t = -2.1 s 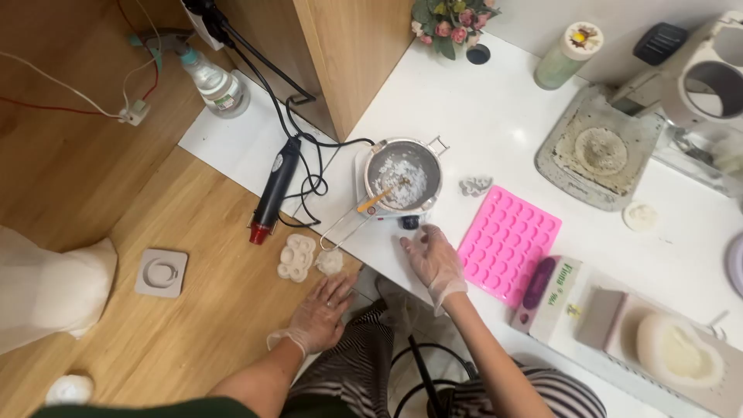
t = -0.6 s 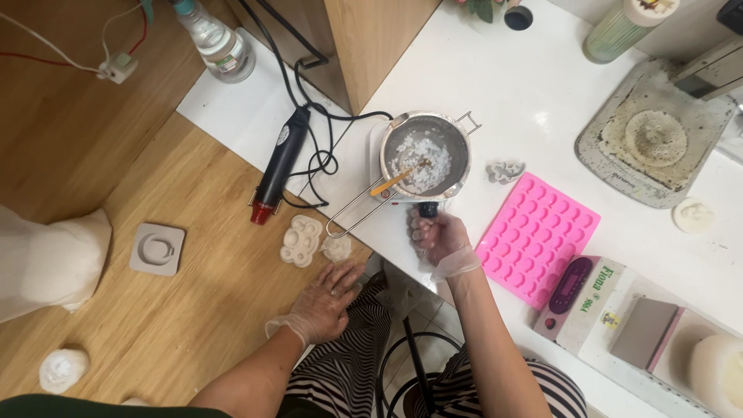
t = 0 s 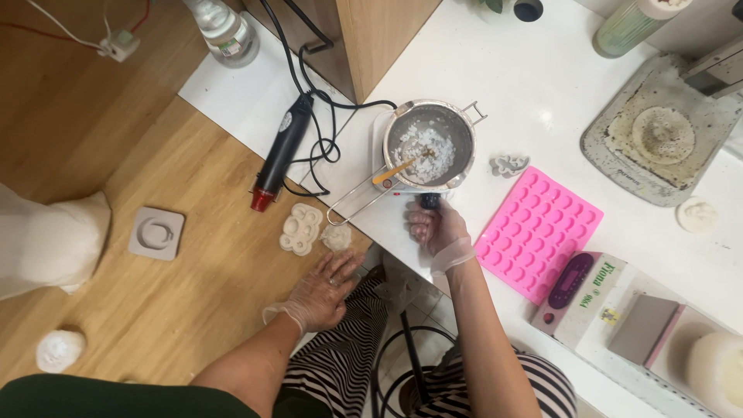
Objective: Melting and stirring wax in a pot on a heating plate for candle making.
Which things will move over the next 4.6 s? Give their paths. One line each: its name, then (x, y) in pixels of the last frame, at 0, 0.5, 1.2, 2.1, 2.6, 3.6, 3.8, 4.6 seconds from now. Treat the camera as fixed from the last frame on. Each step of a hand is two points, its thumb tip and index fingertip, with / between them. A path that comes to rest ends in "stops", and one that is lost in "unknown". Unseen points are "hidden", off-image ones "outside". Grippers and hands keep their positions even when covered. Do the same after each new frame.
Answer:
small wooden spoon: (398, 170) (398, 170) (428, 143) (442, 126) (443, 122) (416, 119) (411, 117) (67, 181)
right hand: (437, 194)/(418, 206) (387, 194)/(401, 162) (434, 132)/(434, 129) (462, 138)/(458, 130) (461, 141)/(455, 132) (473, 149)/(467, 143) (477, 157)/(477, 145) (496, 251)/(558, 227)

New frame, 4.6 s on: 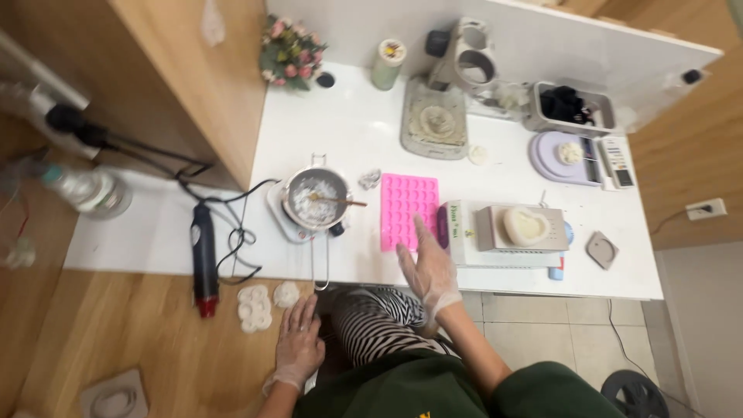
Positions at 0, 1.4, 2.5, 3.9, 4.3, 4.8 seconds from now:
metal tweezers: hidden (539, 241) (267, 248) (264, 243) (260, 247) (222, 338)
left hand: (316, 340)/(316, 320) (195, 409)/(189, 403) (210, 400)/(210, 391) (213, 406)/(215, 397) (212, 406)/(213, 396) (233, 310)/(261, 306)
right hand: (400, 245)/(423, 213) (548, 217)/(549, 221) (291, 238)/(292, 234) (283, 235)/(283, 227) (283, 233)/(283, 229) (260, 314)/(245, 314)

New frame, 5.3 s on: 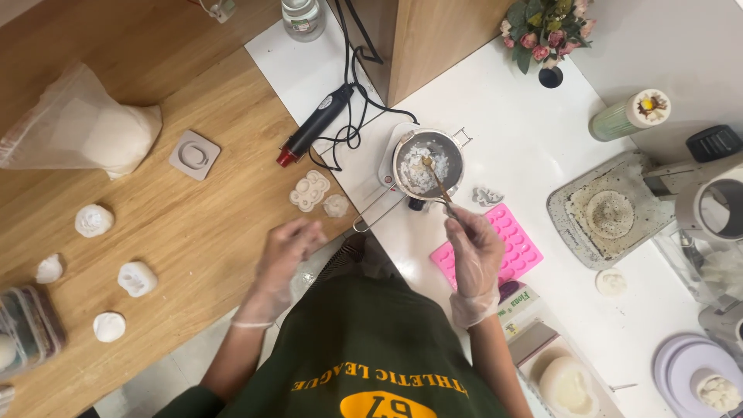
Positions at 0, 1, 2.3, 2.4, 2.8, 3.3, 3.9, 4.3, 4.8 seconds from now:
steel melting pot with wire handle: (427, 165) (427, 165) (427, 165) (427, 165) (427, 165) (427, 165) (415, 172) (414, 165) (415, 174)
small wooden spoon: (439, 181) (439, 181) (439, 181) (439, 181) (439, 181) (439, 181) (430, 169) (424, 157) (430, 159)
metal tweezers: (450, 212) (448, 276) (411, 279) (408, 276) (404, 253) (410, 277) stops
left hand: (319, 222)/(321, 237) (255, 329)/(260, 323) (271, 299)/(279, 291) (270, 290)/(275, 295) (300, 291)/(299, 280) (344, 278)/(331, 245) (358, 204)/(356, 195) (348, 203)/(366, 181) (348, 205)/(366, 186)
right hand: (445, 225)/(446, 213) (453, 285)/(460, 266) (420, 284)/(428, 283) (417, 279)/(420, 275) (405, 263)/(409, 254) (437, 216)/(452, 208) (446, 191)/(449, 187) (436, 166)/(432, 164) (449, 164)/(443, 162)

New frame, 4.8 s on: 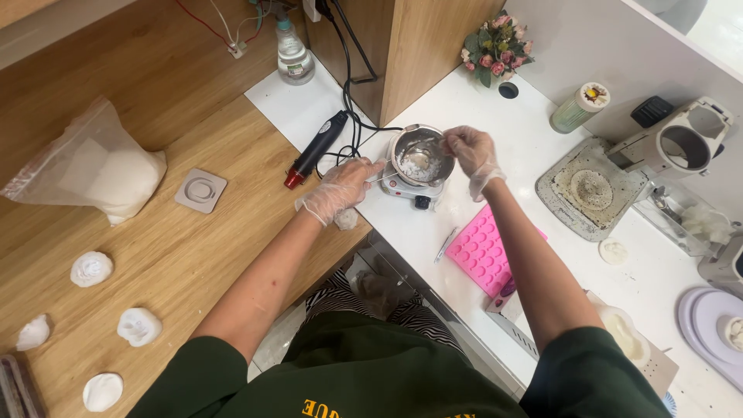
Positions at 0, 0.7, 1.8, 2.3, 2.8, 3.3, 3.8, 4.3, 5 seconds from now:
small wooden spoon: (431, 144) (434, 147) (434, 146) (437, 155) (419, 167) (435, 166) (434, 159) (426, 162) (415, 161)
right hand: (452, 136)/(445, 137) (454, 137)/(447, 139) (459, 159)/(459, 155) (466, 163)/(464, 165) (429, 176)/(429, 173) (457, 171)/(452, 174) (442, 166)/(452, 161) (441, 167)/(440, 160) (429, 163)/(426, 161)

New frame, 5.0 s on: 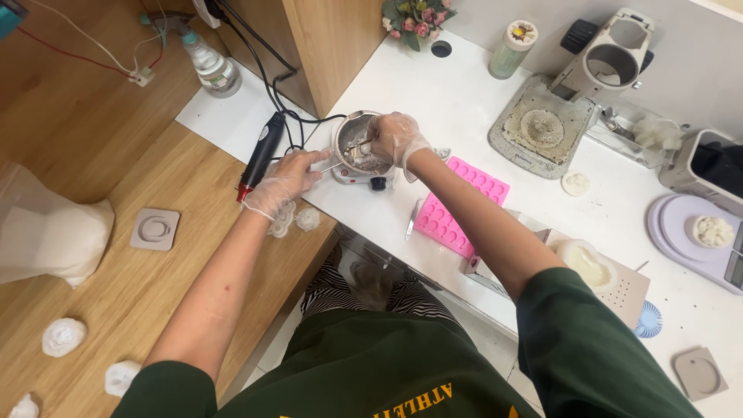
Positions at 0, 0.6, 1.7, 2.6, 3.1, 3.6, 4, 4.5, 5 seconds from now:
small wooden spoon: (361, 144) (359, 140) (384, 134) (376, 147) (373, 149) (372, 143) (378, 133) (385, 133) (387, 131)
left hand: (322, 177)/(329, 155) (322, 175)/(330, 154) (279, 250)/(249, 242) (291, 258)/(255, 248) stops
right hand: (375, 142)/(372, 140) (380, 136)/(372, 135) (397, 131)/(403, 137) (396, 145)/(395, 148) (385, 151)/(390, 152) (387, 144)/(382, 141) (386, 129)/(388, 129) (401, 133)/(400, 132) (403, 132)/(403, 125)

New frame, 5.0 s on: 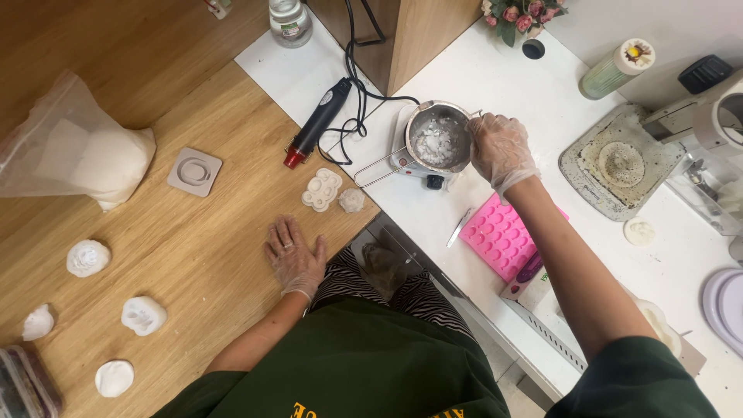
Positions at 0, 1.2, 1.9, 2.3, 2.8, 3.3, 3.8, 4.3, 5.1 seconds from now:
small wooden spoon: (456, 129) (460, 132) (442, 123) (443, 123) (442, 123) (452, 124) (458, 147) stops
right hand: (475, 134)/(475, 127) (477, 140)/(480, 143) (451, 122)/(458, 126) (455, 121)/(458, 117) (450, 121)/(450, 120) (470, 127)/(465, 129) (489, 152)/(475, 154) (480, 141)/(470, 141) (482, 148)/(468, 146)

